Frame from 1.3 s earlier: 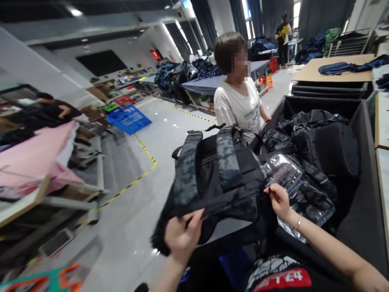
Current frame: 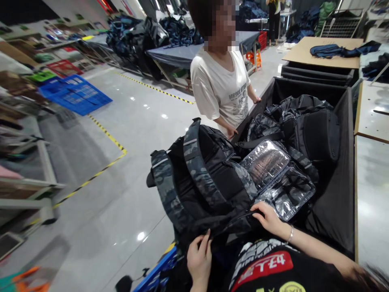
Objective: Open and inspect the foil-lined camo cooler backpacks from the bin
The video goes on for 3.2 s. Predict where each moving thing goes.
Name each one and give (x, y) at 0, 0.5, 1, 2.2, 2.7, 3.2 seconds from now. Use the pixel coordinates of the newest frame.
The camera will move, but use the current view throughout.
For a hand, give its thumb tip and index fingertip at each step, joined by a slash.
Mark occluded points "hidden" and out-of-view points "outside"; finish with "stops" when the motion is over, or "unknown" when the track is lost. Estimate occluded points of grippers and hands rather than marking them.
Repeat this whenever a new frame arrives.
foil-lined camo cooler backpack: (204, 188) (207, 182) (219, 181) (218, 181) (220, 178) (222, 175)
left hand: (208, 241)/(208, 233) (209, 234)/(209, 228) (203, 228)/(205, 220) (195, 209)/(194, 217) (194, 208)/(191, 212) (197, 203)/(197, 209)
right hand: (256, 214)/(253, 212) (260, 207)/(257, 205) (269, 203)/(273, 209) unknown

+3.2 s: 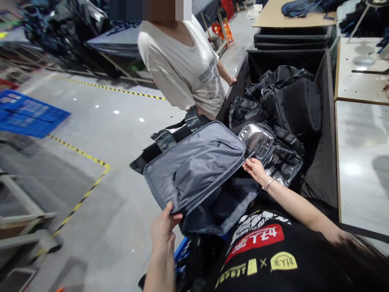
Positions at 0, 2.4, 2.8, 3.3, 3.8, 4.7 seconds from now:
foil-lined camo cooler backpack: (196, 170) hidden hidden (53, 205) (145, 199) (205, 193)
right hand: (244, 158)/(246, 163) (246, 190)/(244, 190) (204, 227)/(205, 219) (225, 183)/(228, 185) (248, 168)/(252, 171) (258, 172)/(260, 176)

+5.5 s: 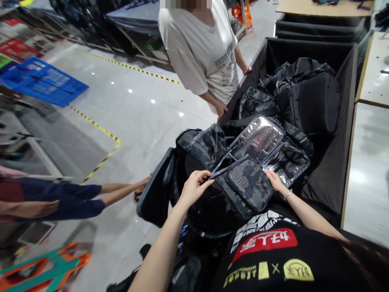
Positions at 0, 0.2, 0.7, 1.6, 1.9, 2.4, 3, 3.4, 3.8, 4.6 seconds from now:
foil-lined camo cooler backpack: (213, 180) (210, 181) (194, 203) (219, 172) (225, 177) (231, 180) (232, 180) (231, 178) (231, 179) (224, 178)
left hand: (213, 181)/(212, 176) (211, 182)/(212, 176) (185, 209)/(181, 209) (210, 185)/(208, 184) (200, 192)/(208, 202) (228, 218)/(227, 215) (232, 225)/(229, 216) (231, 224)/(229, 225) (237, 215)/(233, 216) (216, 197)/(226, 197)
right hand: (266, 173)/(266, 177) (263, 175)/(264, 179) (248, 184)/(250, 185) (270, 214)/(272, 213) (274, 217)/(272, 214) (281, 212)/(281, 210) (284, 210)/(283, 209) (284, 210)/(283, 207) (275, 155)/(273, 152) (250, 185)/(247, 174)

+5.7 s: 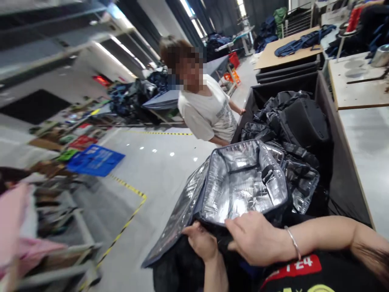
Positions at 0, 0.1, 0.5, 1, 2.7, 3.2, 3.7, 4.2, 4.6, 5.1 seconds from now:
foil-lined camo cooler backpack: (228, 191) (226, 189) (241, 196) (242, 198) hidden (279, 169) (308, 145) outside outside outside
right hand: (230, 244)/(228, 225) (224, 258)/(217, 231) unknown

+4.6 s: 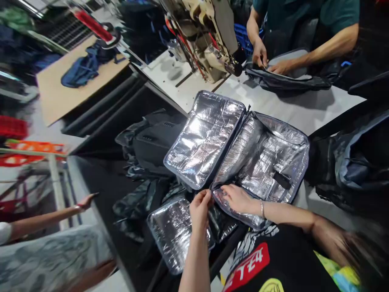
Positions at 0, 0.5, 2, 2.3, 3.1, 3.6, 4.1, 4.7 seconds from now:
left hand: (212, 191)/(212, 192) (214, 190)/(213, 192) (214, 194)/(213, 192) (214, 193)/(212, 192) (218, 192)/(215, 191) (218, 197)/(215, 194) stops
right hand: (224, 197)/(219, 190) (219, 191)/(217, 189) (213, 193)/(218, 188) (212, 192)/(217, 189) (220, 183)/(219, 188) (216, 195)/(218, 193) (218, 189)/(220, 192) (218, 196)/(220, 193)

